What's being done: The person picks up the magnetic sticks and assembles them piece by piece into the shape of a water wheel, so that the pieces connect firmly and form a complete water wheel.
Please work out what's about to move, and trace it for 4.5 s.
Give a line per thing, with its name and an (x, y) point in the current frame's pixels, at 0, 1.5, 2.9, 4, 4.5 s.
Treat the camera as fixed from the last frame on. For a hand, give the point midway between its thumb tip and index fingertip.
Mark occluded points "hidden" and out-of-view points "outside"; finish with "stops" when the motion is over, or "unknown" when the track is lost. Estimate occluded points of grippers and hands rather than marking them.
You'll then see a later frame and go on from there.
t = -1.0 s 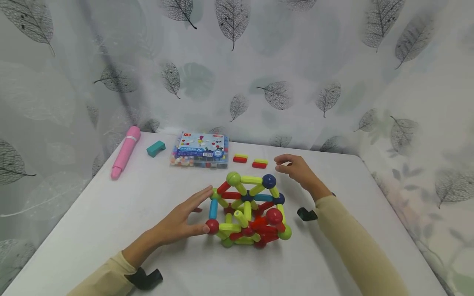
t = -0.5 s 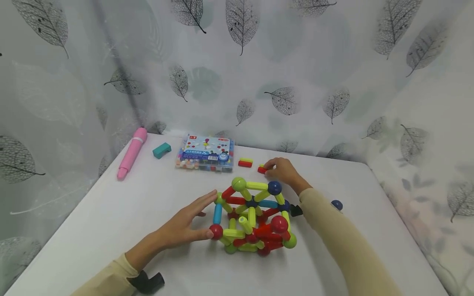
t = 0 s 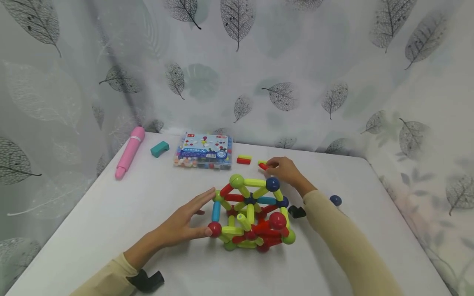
red magnetic stick: (264, 167) (274, 200) stops
dark blue magnetic ball: (335, 201) (335, 201) (335, 200) (237, 207) (236, 213)
right hand: (268, 169) (278, 201) (342, 196) (239, 209) (238, 215)

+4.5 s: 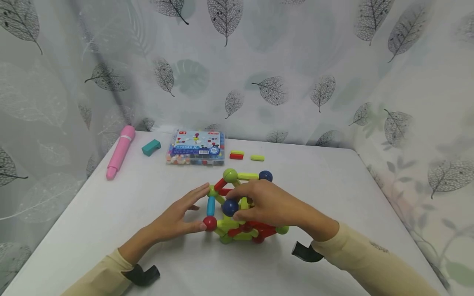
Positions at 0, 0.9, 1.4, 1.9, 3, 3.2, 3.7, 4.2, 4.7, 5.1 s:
red magnetic stick: (236, 156) (236, 156) (236, 156) (238, 156) (241, 154) (233, 154) (207, 173) (216, 213) (218, 216) (218, 218)
right hand: (232, 210) (298, 204) (300, 208) (298, 210) (296, 211) (295, 211) (293, 211) (291, 210) (286, 212) (277, 170)

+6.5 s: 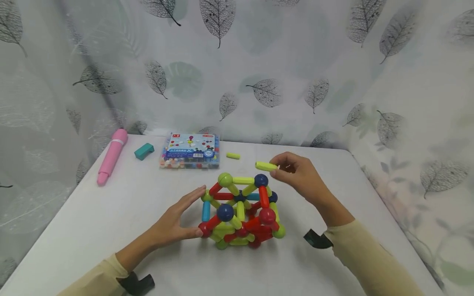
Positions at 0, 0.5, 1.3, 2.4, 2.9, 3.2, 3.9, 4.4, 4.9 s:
lime green magnetic stick: (267, 166) (247, 205) (248, 212) stops
lime green magnetic stick: (233, 155) (233, 155) (233, 155) (233, 155) (232, 156) (234, 154) (263, 147) (241, 181) (232, 197)
right hand: (271, 170) (255, 208) (254, 215) (246, 149) (235, 157) (237, 155) (261, 147) (242, 177) (232, 189)

